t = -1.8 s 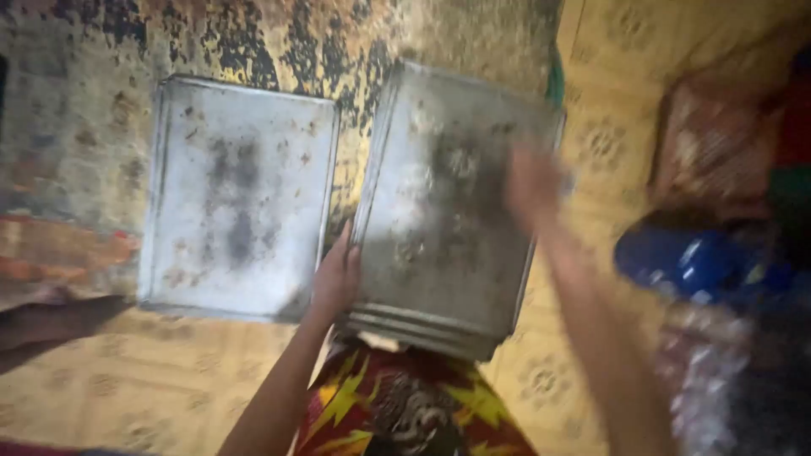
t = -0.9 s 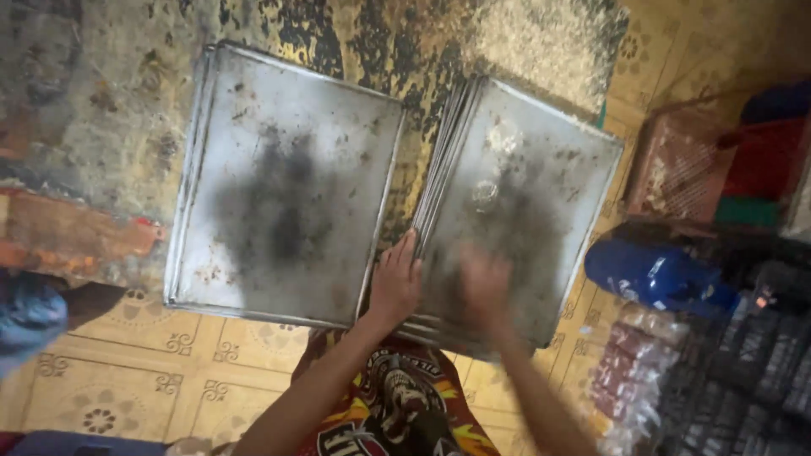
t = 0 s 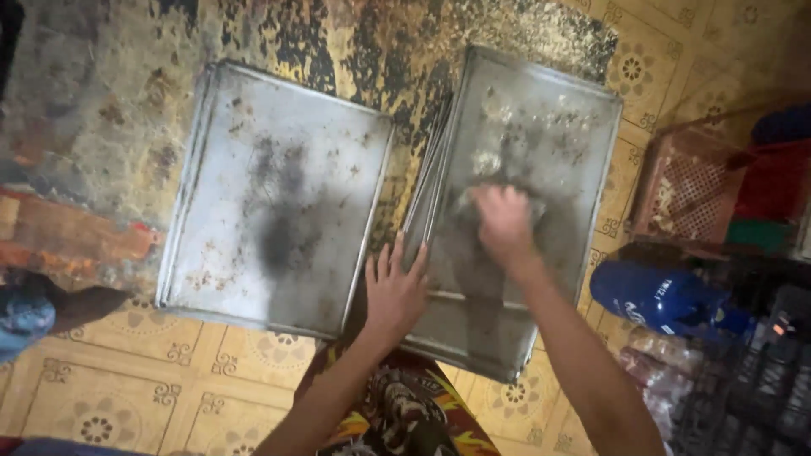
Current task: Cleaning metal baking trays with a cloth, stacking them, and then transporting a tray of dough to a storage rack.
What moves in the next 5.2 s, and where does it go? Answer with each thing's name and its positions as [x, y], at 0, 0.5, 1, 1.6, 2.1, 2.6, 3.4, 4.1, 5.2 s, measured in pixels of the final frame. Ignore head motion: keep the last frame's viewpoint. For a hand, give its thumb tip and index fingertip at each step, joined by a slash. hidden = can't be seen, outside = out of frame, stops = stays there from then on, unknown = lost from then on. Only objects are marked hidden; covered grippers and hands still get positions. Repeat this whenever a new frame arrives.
metal scraper: [497, 198] [493, 190] [503, 220] [600, 296] [630, 252] [536, 305] [591, 198] [574, 225] [491, 123]
metal baking tray: [520, 180] [511, 195] [519, 201] [519, 206] [550, 198] [275, 197] [281, 190] stops
metal baking tray: hidden hidden hidden hidden hidden [506, 212] [534, 197] [495, 214] [487, 205]
left hand: [423, 281]/[425, 246] [424, 288]/[422, 256] [429, 286]/[430, 257] [432, 292]/[438, 257] [480, 274]/[484, 254] [132, 265]/[133, 234] [441, 249]/[446, 213] [398, 262]/[397, 235] [392, 251]/[395, 225]
right hand: [488, 209]/[473, 195] [486, 202]/[474, 185] [498, 240]/[485, 215] [594, 298]/[585, 291] [625, 255]/[643, 244] [530, 318]/[542, 295] [568, 209]/[566, 188] [560, 223]/[566, 208] [481, 134]/[483, 127]

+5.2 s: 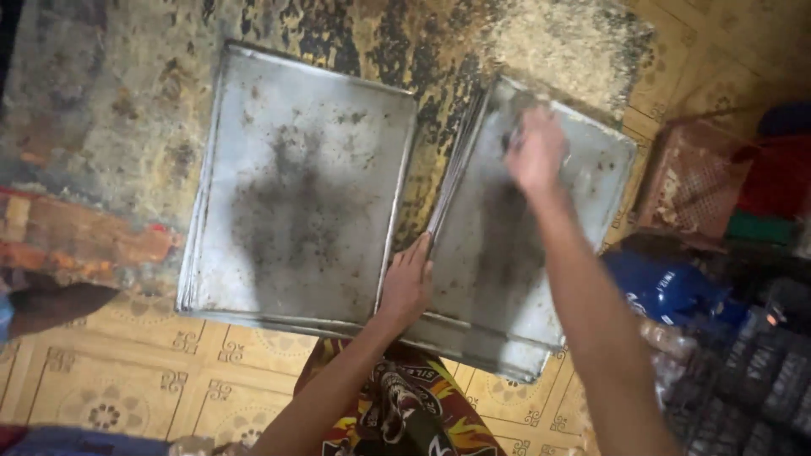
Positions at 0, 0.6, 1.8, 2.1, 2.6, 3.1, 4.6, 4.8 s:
metal scraper: [532, 129] [569, 157] [545, 334] [532, 360] [516, 340] [600, 190] [482, 278] [533, 239]
metal baking tray: [522, 213] [525, 220] [304, 191] [298, 187] stops
metal baking tray: hidden hidden [509, 248] [509, 248] [507, 221] [516, 229] stops
left hand: [427, 261]/[429, 234] [436, 270]/[439, 237] [189, 244]/[183, 214] [343, 259]/[358, 249] [431, 279]/[423, 251] [432, 276]/[431, 249] [418, 262]/[425, 240] [422, 261]/[429, 238]
right hand: [520, 140]/[523, 133] [554, 171]/[551, 152] [541, 342]/[549, 320] [516, 374]/[521, 349] [516, 359]/[513, 330] [587, 205]/[589, 190] [465, 285]/[458, 271] [522, 236]/[527, 231]

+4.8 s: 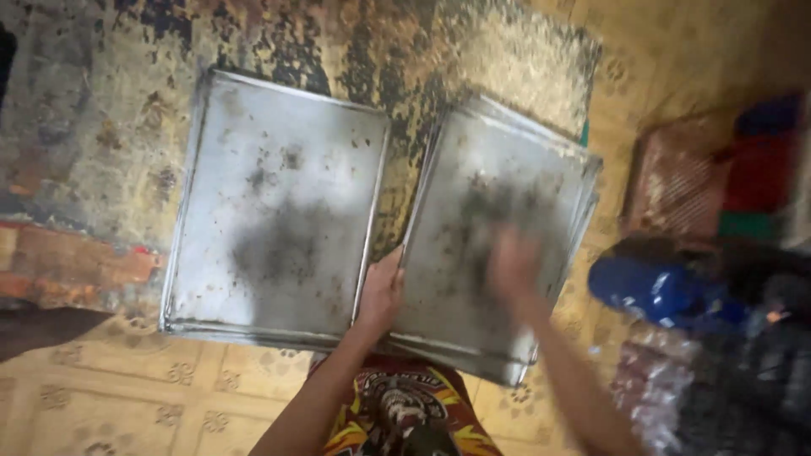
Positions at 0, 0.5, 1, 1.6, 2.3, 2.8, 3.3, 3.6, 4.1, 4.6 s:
metal scraper: [509, 243] [562, 311] [550, 279] [525, 342] [535, 289] [574, 193] [537, 159] [423, 329] [465, 276] [565, 271]
metal baking tray: [488, 236] [489, 247] [539, 229] [260, 201] [257, 192] stops
metal baking tray: hidden hidden hidden [495, 229] [488, 209] [487, 239] [487, 241] [489, 246] [486, 239] [517, 206]
left hand: [398, 269]/[404, 248] [415, 281]/[411, 257] [465, 289]/[462, 258] [273, 274]/[270, 240] [406, 279]/[399, 252] [395, 284]/[398, 259] [391, 278]/[399, 256] [389, 280]/[392, 258] [398, 276]/[397, 258] [466, 313]/[470, 277]
right hand: [498, 240]/[504, 236] [558, 319]/[558, 301] [552, 281]/[560, 257] [522, 351]/[525, 339] [529, 313]/[526, 284] [563, 212]/[570, 202] [522, 183]/[530, 161] [416, 338]/[408, 319] [459, 281]/[455, 285] [566, 272]/[572, 252]

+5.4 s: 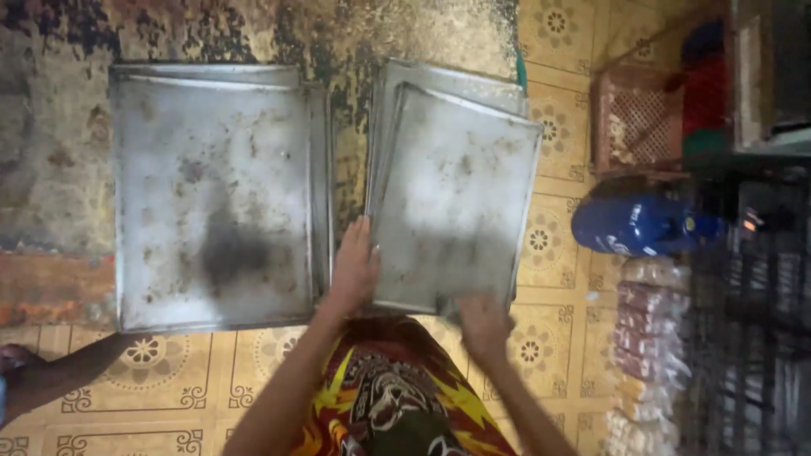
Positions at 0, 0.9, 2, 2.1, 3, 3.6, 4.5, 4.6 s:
metal scraper: [466, 308] [487, 121] [528, 262] [529, 259] [478, 277] [510, 130] [400, 268] [423, 181]
metal baking tray: [454, 203] [454, 198] [461, 207] [463, 209] [223, 202] stops
metal baking tray: hidden hidden hidden hidden [435, 202] [454, 191] [437, 190] [435, 184]
left hand: [377, 250]/[368, 218] [368, 236]/[367, 216] [395, 232]/[374, 223] [403, 230]/[390, 225] [193, 235]/[166, 212] [376, 235]/[370, 214] [351, 236]/[350, 217] [351, 231]/[351, 210]
right hand: [462, 313]/[465, 305] [482, 141]/[482, 117] [526, 269]/[534, 249] [531, 260]/[532, 251] [474, 283]/[478, 268] [503, 147]/[506, 129] [397, 269]/[397, 260] [414, 180]/[418, 184]

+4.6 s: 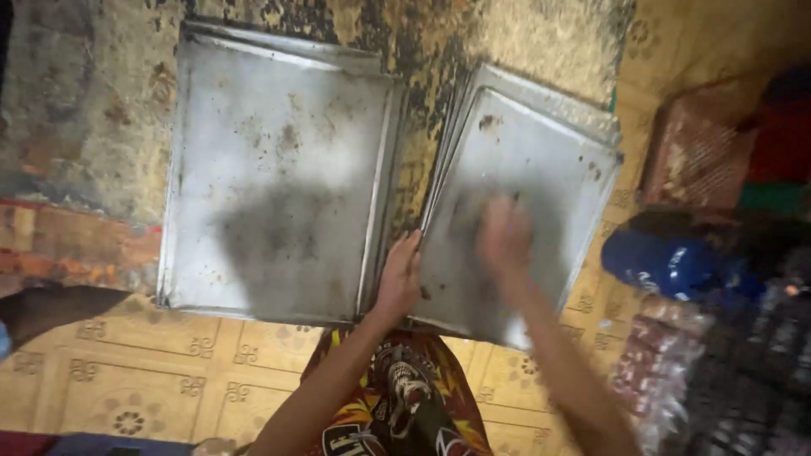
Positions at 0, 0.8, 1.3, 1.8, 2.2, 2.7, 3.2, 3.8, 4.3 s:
metal scraper: [499, 213] [613, 266] [541, 312] [531, 313] [590, 237] [566, 162] [516, 114] [580, 288] [554, 294]
metal baking tray: [509, 218] [602, 223] [289, 188] [273, 180] stops
metal baking tray: hidden [513, 271] [513, 271] [557, 241] [554, 228] [524, 215] [512, 204] [514, 220] [506, 217]
left hand: [416, 256]/[419, 233] [549, 305]/[544, 268] [178, 260]/[157, 217] [432, 263]/[430, 236] [433, 260]/[430, 232] [423, 252]/[423, 230] [417, 247]/[418, 226] [429, 260]/[426, 254] [434, 278]/[417, 256]
right hand: [490, 211]/[492, 214] [627, 255]/[630, 229] [538, 317]/[546, 302] [529, 309]/[551, 298] [571, 235]/[573, 235] [554, 183]/[562, 162] [507, 138]/[518, 108] [575, 302]/[587, 277] [553, 298]/[559, 284]

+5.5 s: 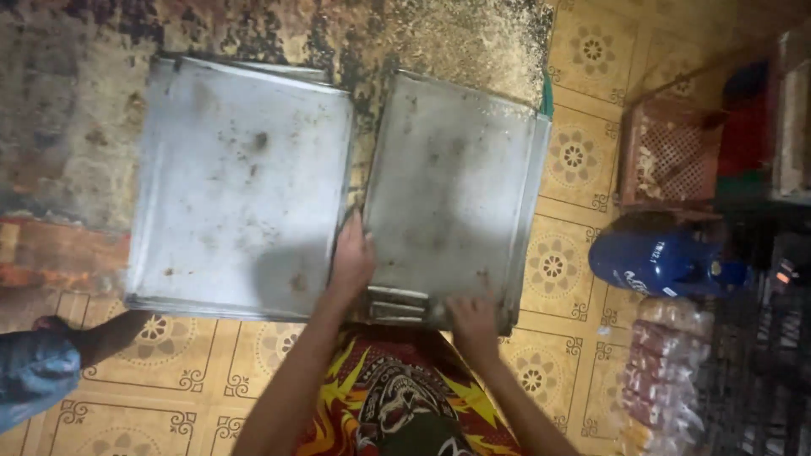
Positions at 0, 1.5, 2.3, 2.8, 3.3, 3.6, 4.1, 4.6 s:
metal scraper: [456, 309] [424, 112] [492, 163] [481, 273] [474, 283] [520, 119] [481, 116] [426, 164]
metal baking tray: [450, 187] [450, 190] [485, 147] [257, 187] [236, 192] stops
metal baking tray: hidden hidden hidden [456, 195] [456, 195] [458, 194] [457, 191] [448, 180]
left hand: [369, 237]/[358, 213] [358, 231]/[361, 216] [434, 221]/[431, 200] [128, 243]/[120, 212] [378, 249]/[374, 227] [381, 238]/[374, 215] [371, 236]/[366, 214] [360, 230]/[358, 210]
right hand: [457, 307]/[454, 297] [415, 138]/[414, 120] [486, 167]/[487, 148] [481, 280]/[484, 266] [475, 289]/[472, 275] [513, 139]/[511, 122] [474, 145]/[471, 121] [427, 175]/[429, 177]

